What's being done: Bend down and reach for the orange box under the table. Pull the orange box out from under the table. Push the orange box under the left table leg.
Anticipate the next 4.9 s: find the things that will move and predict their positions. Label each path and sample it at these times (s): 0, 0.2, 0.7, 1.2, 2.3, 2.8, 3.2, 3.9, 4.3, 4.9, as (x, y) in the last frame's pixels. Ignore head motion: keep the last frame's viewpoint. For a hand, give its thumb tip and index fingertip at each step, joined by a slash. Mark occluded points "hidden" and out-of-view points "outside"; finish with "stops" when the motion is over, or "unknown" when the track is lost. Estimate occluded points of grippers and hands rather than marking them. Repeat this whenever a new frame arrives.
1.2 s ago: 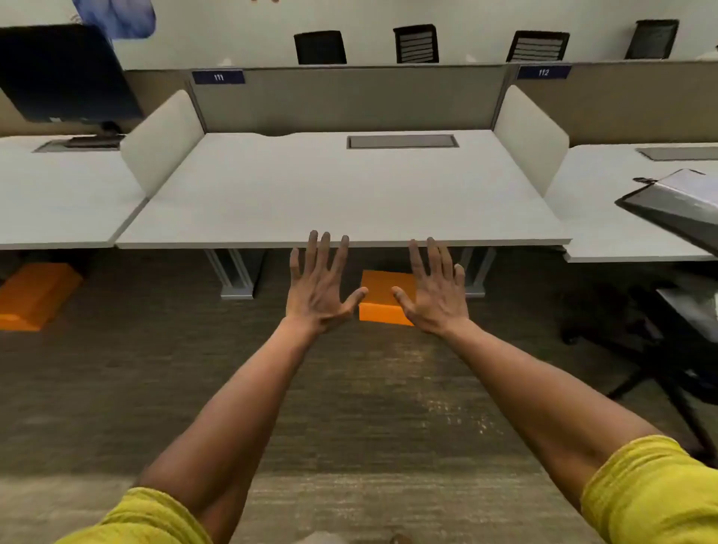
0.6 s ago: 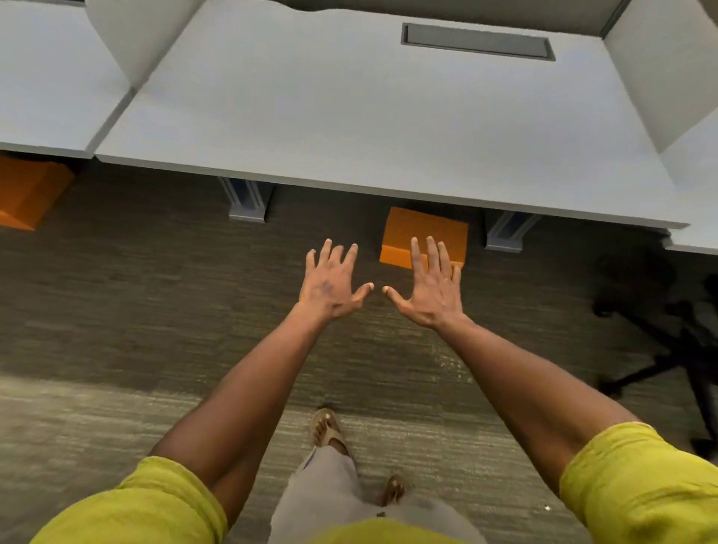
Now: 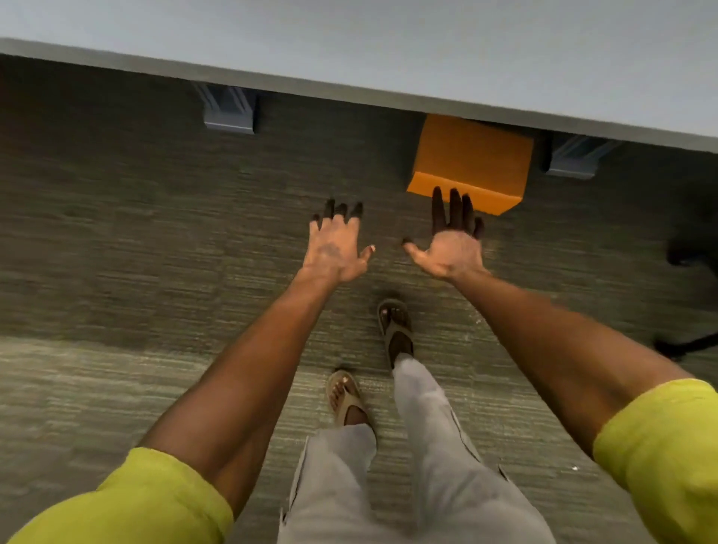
orange box: (471, 163) (471, 163) (471, 163) (468, 174) (424, 185) (394, 186) (348, 181) (300, 185) (301, 179) (290, 164)
left hand: (370, 250)/(353, 219) (368, 225)/(358, 187) (381, 204)/(374, 176) (384, 212)/(380, 188) (393, 185)/(380, 160) (375, 200)/(353, 181) (331, 191)/(306, 180) (287, 201)/(261, 194) (291, 201)/(263, 189) (277, 181)/(247, 165)
right hand: (402, 240)/(439, 199) (395, 219)/(425, 179) (394, 201)/(414, 168) (417, 193)/(414, 168) (405, 215)/(419, 194) (405, 211)/(419, 200) (371, 195)/(379, 178) (327, 197)/(333, 185) (317, 187)/(339, 178) (310, 167)/(325, 158)

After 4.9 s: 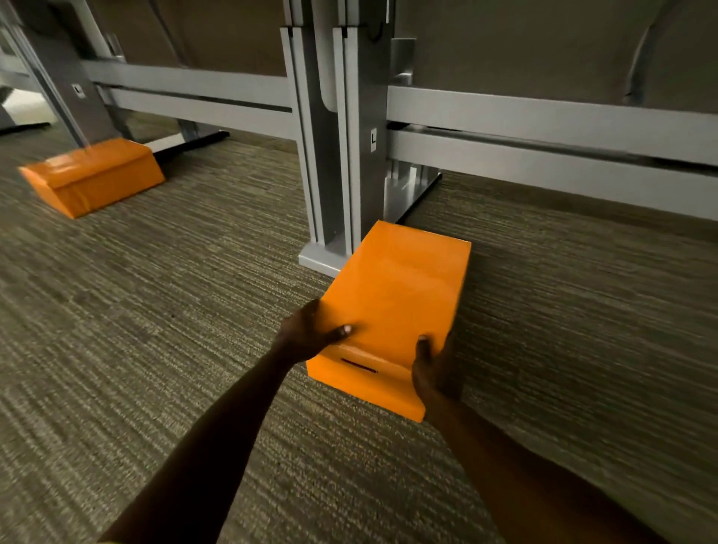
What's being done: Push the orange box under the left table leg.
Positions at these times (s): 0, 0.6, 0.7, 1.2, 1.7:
orange box: (392, 314) (384, 303) (382, 303) (388, 287) (388, 267)
left hand: (355, 335)/(319, 300) (336, 332)/(307, 292) (332, 333)/(305, 296) (338, 309)/(318, 286) (334, 338)/(341, 296)
right hand: (426, 335)/(456, 331) (398, 336)/(433, 321) (381, 341)/(428, 322) (388, 331)/(422, 297) (395, 366)/(385, 311)

